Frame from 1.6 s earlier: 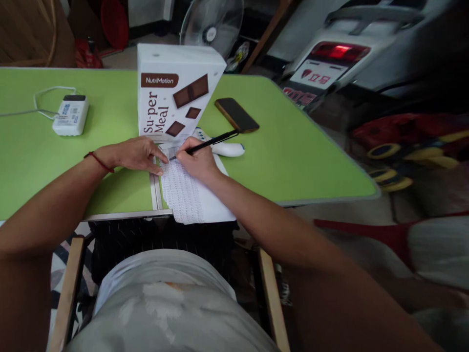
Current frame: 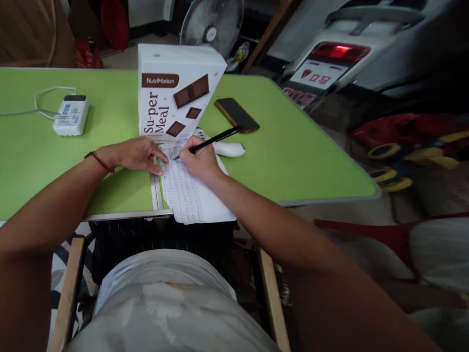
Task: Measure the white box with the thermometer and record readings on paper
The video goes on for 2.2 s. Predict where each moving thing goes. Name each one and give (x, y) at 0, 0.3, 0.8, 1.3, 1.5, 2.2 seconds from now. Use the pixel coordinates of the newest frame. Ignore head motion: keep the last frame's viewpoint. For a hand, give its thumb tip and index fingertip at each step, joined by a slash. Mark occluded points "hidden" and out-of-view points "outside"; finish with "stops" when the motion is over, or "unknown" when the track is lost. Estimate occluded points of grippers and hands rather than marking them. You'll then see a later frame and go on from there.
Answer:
black pen: (207, 143) (207, 144) (203, 171) (190, 171) stops
white and blue infrared thermometer: (222, 148) (222, 148) (222, 148) (222, 148) (210, 142) (234, 104)
left hand: (161, 176)/(167, 167) (161, 177)/(167, 167) (156, 100)/(143, 105) unknown
right hand: (178, 152)/(185, 154) (177, 151)/(184, 154) (190, 157)/(180, 161) (215, 154)/(206, 140) (213, 154)/(207, 140) (190, 135)/(189, 132)

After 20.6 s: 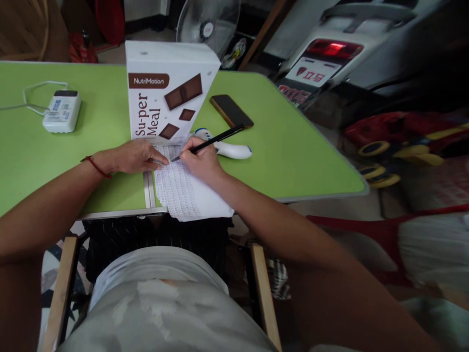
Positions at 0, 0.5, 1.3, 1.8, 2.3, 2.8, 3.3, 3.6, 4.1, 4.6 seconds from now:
white Super Meal box: (169, 94) (169, 94) (169, 94) (169, 94) (165, 93) (160, 92) (170, 113) stops
black pen: (208, 143) (211, 142) (211, 142) (195, 161) (163, 181) stops
white and blue infrared thermometer: (224, 149) (224, 149) (224, 149) (224, 149) (224, 149) (267, 86) (203, 133) (188, 132) (184, 132) (183, 132)
left hand: (158, 169)/(168, 168) (158, 168)/(168, 168) (158, 168)/(168, 168) (154, 114)/(145, 114) unknown
right hand: (179, 152)/(185, 155) (180, 151)/(186, 155) (181, 150)/(188, 154) (199, 160)/(192, 162) (221, 151)/(212, 133) (230, 116)/(237, 102) (181, 138)/(178, 134) (166, 134)/(168, 133) (162, 132)/(167, 140) (161, 135)/(166, 142)

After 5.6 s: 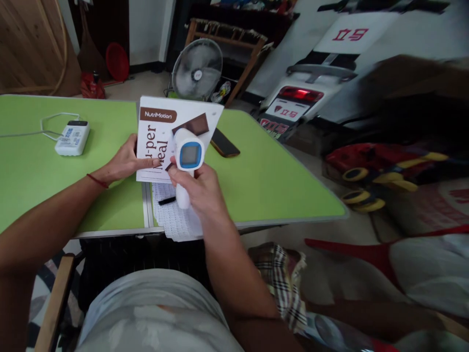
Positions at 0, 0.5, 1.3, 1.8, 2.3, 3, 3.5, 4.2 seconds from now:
white Super Meal box: (175, 140) (168, 131) stops
black pen: (170, 200) (170, 200) (180, 197) (197, 173) (203, 167) (200, 167) stops
white and blue infrared thermometer: (186, 164) (210, 170) stops
left hand: (161, 167)/(157, 143) (155, 161)/(141, 135) (155, 153)/(150, 135) (157, 186)/(161, 189) (156, 189)/(165, 187) stops
right hand: (167, 168)/(169, 167) (208, 181)/(202, 165) (197, 193)/(195, 196) (176, 167)/(177, 168) (178, 172)/(183, 175) (176, 169)/(182, 173) stops

